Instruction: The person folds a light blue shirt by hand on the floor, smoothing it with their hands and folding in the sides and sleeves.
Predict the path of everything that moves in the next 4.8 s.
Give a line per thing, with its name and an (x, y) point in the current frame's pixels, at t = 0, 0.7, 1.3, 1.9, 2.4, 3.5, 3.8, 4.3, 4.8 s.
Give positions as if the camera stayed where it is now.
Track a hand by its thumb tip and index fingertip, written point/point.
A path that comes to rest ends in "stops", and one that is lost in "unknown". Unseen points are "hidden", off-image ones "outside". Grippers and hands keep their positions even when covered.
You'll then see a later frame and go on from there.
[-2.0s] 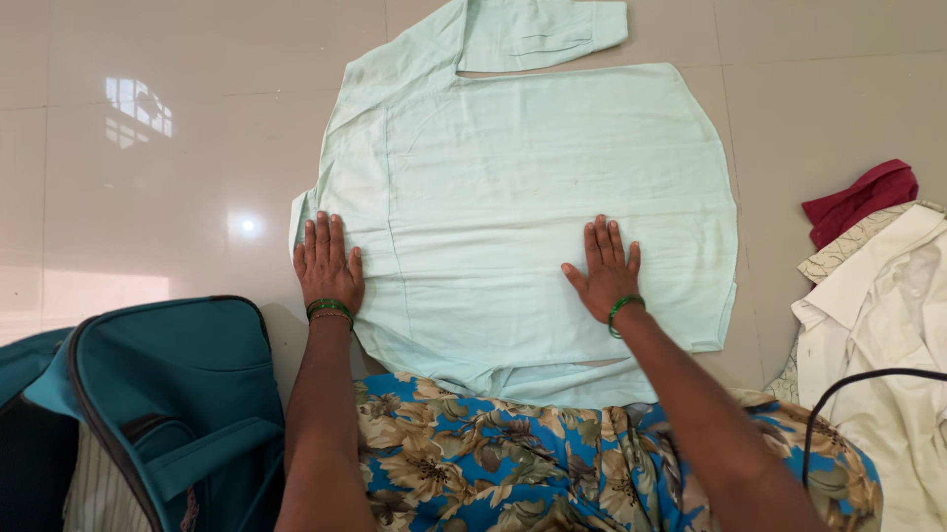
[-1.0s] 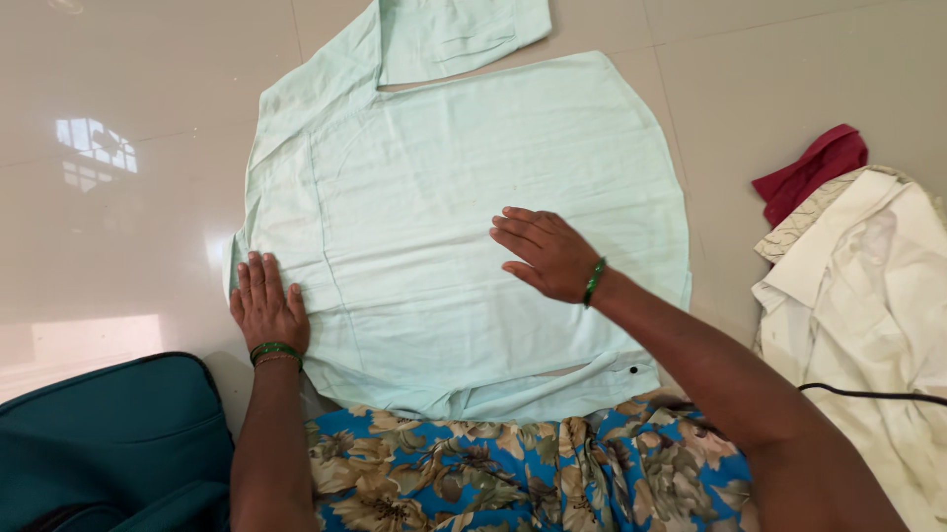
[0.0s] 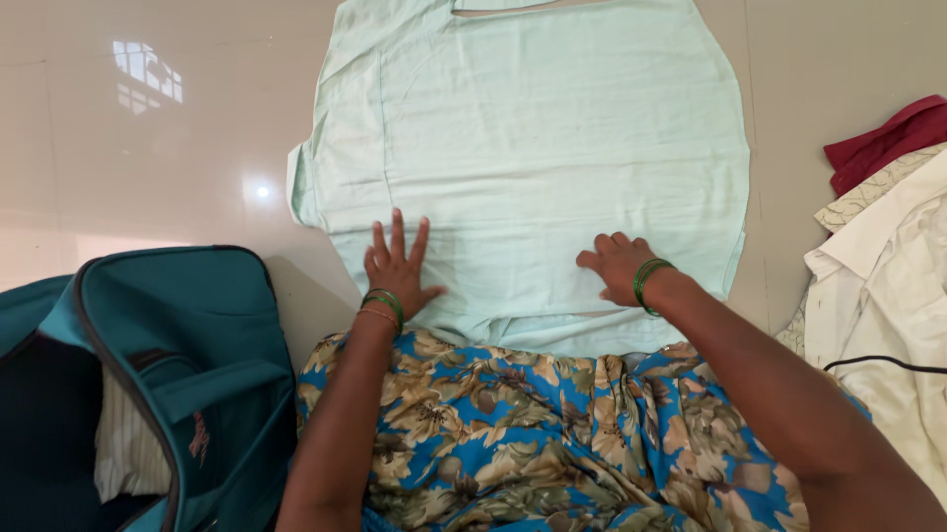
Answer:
light blue long-sleeved shirt: (521, 170) (521, 170) (531, 165) (531, 171) (542, 176) (541, 168) (540, 169) (535, 164) (535, 162)
left hand: (444, 291)/(423, 220) (434, 320)/(407, 236) (432, 323)/(403, 240) (442, 287)/(425, 246) (487, 327)/(490, 306) (504, 322)/(503, 318) (503, 318)/(508, 306) (536, 337)/(555, 327) (502, 296)/(503, 292)
right hand: (605, 297)/(582, 264) (626, 282)/(617, 251) (668, 299)/(663, 284) (691, 282)/(688, 262) (655, 333)/(646, 332) (676, 285)/(677, 274) (675, 285)/(675, 271) (673, 283)/(674, 272) (679, 276)/(671, 269)

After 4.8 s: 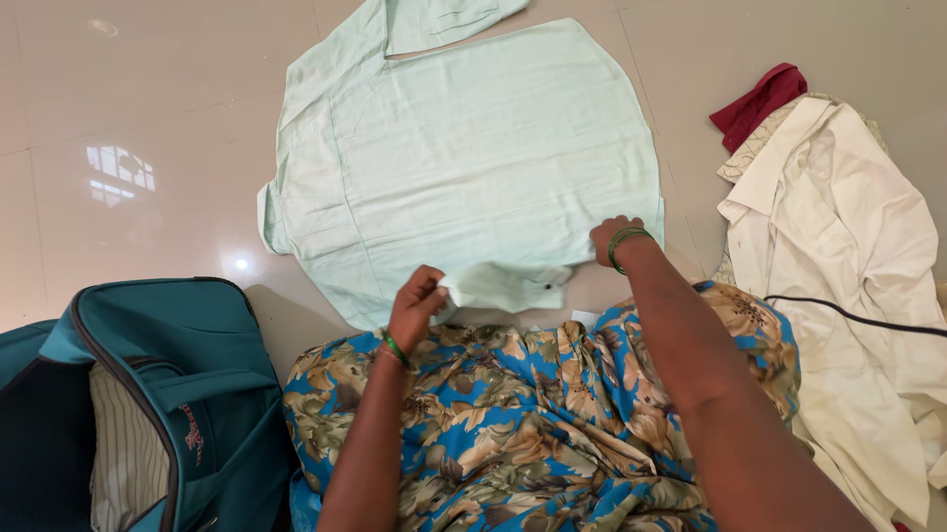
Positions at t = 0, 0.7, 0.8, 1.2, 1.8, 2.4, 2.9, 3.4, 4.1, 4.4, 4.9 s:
light blue long-sleeved shirt: (459, 167) (448, 138) (446, 134) (454, 139) stops
left hand: (447, 289)/(448, 286) (320, 125)/(291, 102) (327, 162)/(299, 142) (319, 249)/(292, 234) (314, 251)/(293, 238) (299, 247)/(289, 233) (304, 251)/(288, 238) (307, 249)/(289, 232) (306, 253)/(291, 235) (305, 255)/(291, 236) (308, 251)/(275, 233)
right hand: (611, 252)/(605, 248) (609, 127)/(611, 110) (610, 136)/(612, 115) (661, 178)/(666, 158) (646, 163)/(654, 159) (642, 167)/(649, 165) (641, 164)/(651, 158) (619, 152)/(636, 132) (611, 139)/(621, 105) (608, 139)/(621, 131) (627, 166)/(631, 162)

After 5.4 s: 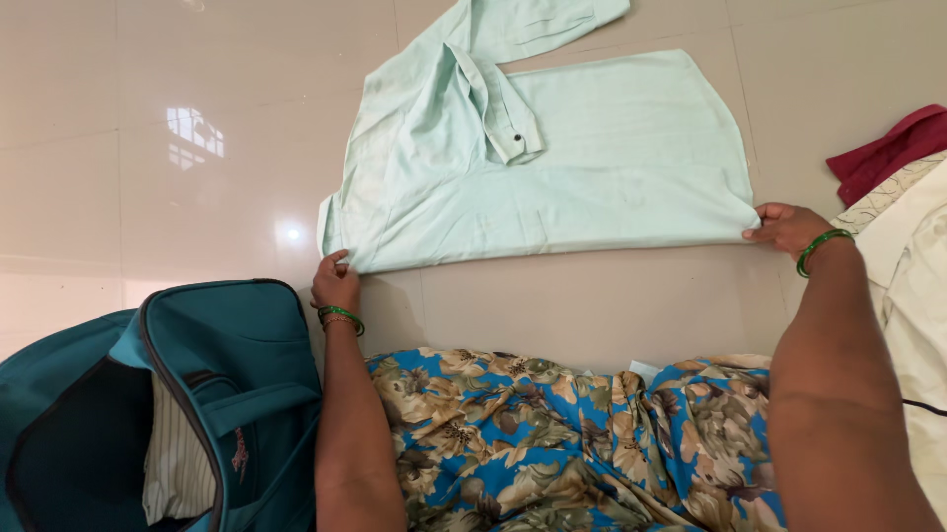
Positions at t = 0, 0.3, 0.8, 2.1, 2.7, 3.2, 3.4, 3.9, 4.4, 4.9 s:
light blue long-sleeved shirt: (525, 166) (526, 168) (534, 183) (533, 196) stops
left hand: (350, 268)/(342, 251) (348, 268)/(336, 252) (354, 284)/(344, 268) (426, 270)/(407, 239) (372, 254)/(370, 257) (382, 252)/(376, 257) (399, 249)/(394, 236) (472, 284)/(455, 238) (472, 289)/(454, 243) (438, 280)/(414, 238)
right hand: (745, 236)/(743, 220) (763, 218)/(762, 206) (752, 262)/(769, 257) (725, 211)/(730, 203) (730, 190)/(734, 179) (733, 184)/(751, 158) (710, 162)/(744, 132) (495, 306)/(487, 252) (678, 218)/(707, 173) (572, 267)/(591, 214)

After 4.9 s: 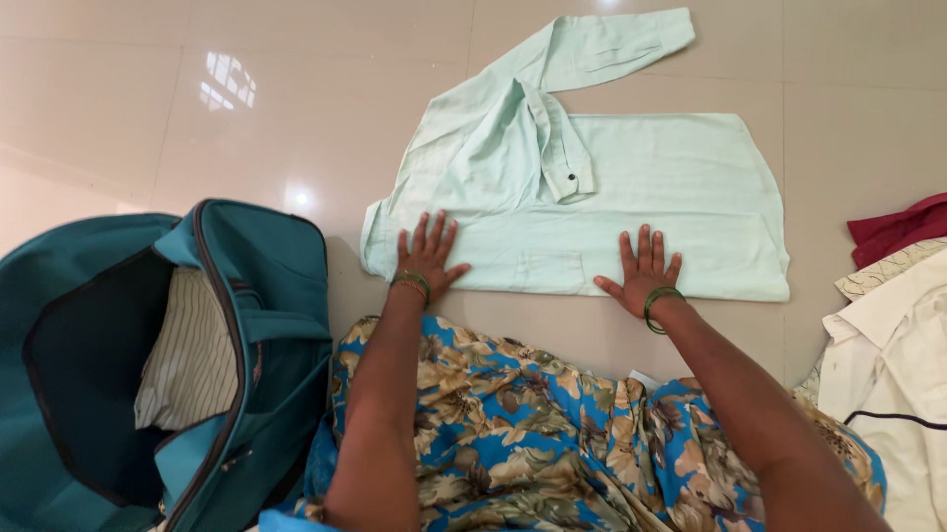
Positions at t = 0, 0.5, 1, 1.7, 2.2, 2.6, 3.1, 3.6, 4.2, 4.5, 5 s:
left hand: (469, 267)/(454, 223) (392, 236)/(372, 223) (411, 260)/(397, 247) (412, 249)/(402, 250) (416, 250)/(405, 241) (420, 246)/(406, 241) (411, 250)/(399, 228) (392, 272)/(388, 250) (402, 283)/(390, 246) (414, 261)/(404, 234) (475, 264)/(472, 231)
right hand: (597, 283)/(625, 237) (594, 284)/(624, 238) (722, 234)/(734, 220) (767, 263)/(789, 250) (747, 242)/(750, 225) (758, 229)/(771, 236) (781, 256)/(784, 246) (780, 292)/(781, 270) (765, 309)/(773, 300) (761, 270)/(775, 282) (764, 250)/(776, 253)

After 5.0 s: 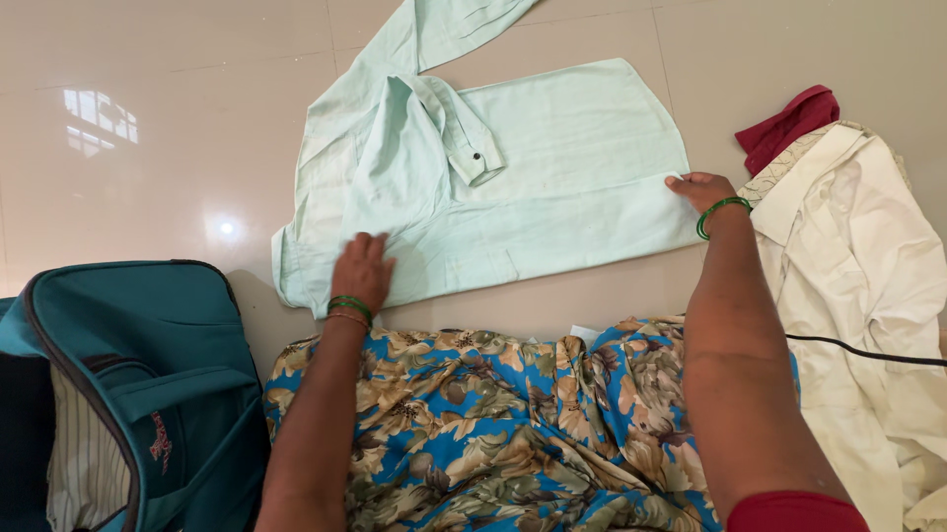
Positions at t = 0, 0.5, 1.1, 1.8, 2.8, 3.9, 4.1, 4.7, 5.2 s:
left hand: (395, 264)/(383, 231) (418, 299)/(394, 232) (412, 293)/(399, 241) (414, 293)/(386, 242) (413, 291)/(385, 239) (458, 268)/(443, 226) (482, 284)/(467, 242) (411, 305)/(373, 254) (438, 286)/(370, 245)
right hand: (669, 183)/(681, 183) (676, 164)/(677, 165) (675, 157)/(682, 142) (667, 195)/(659, 207) (619, 174)/(660, 145) (519, 266)/(564, 195) stops

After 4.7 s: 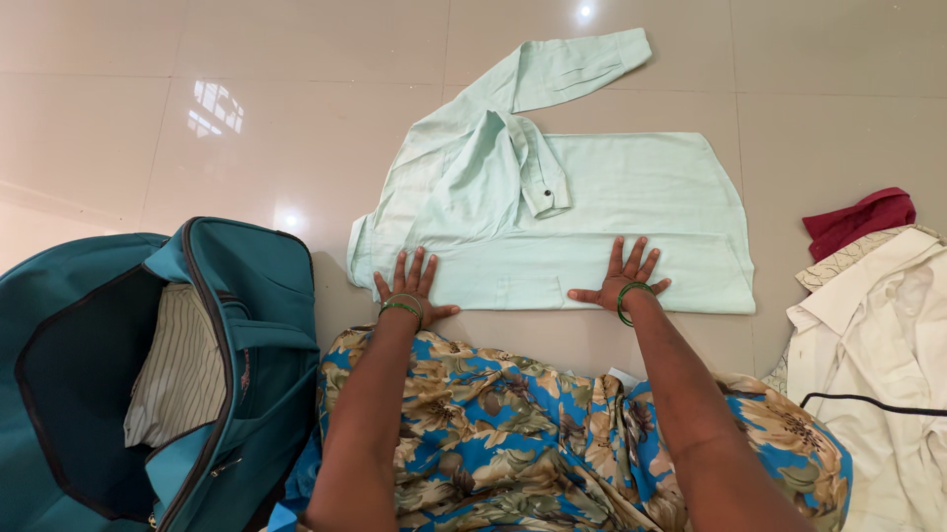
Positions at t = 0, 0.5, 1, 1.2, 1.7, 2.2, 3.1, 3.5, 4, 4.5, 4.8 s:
left hand: (459, 311)/(433, 257) (487, 298)/(433, 248) (480, 303)/(417, 245) stops
right hand: (567, 299)/(621, 240) (567, 299)/(621, 240) (567, 297)/(622, 238) (567, 297)/(622, 237) (558, 256)/(604, 215) (507, 283)/(517, 239) (687, 242)/(720, 218) (697, 243)/(736, 224) (584, 238)/(625, 211) (539, 278)/(581, 243) (538, 282)/(582, 242)

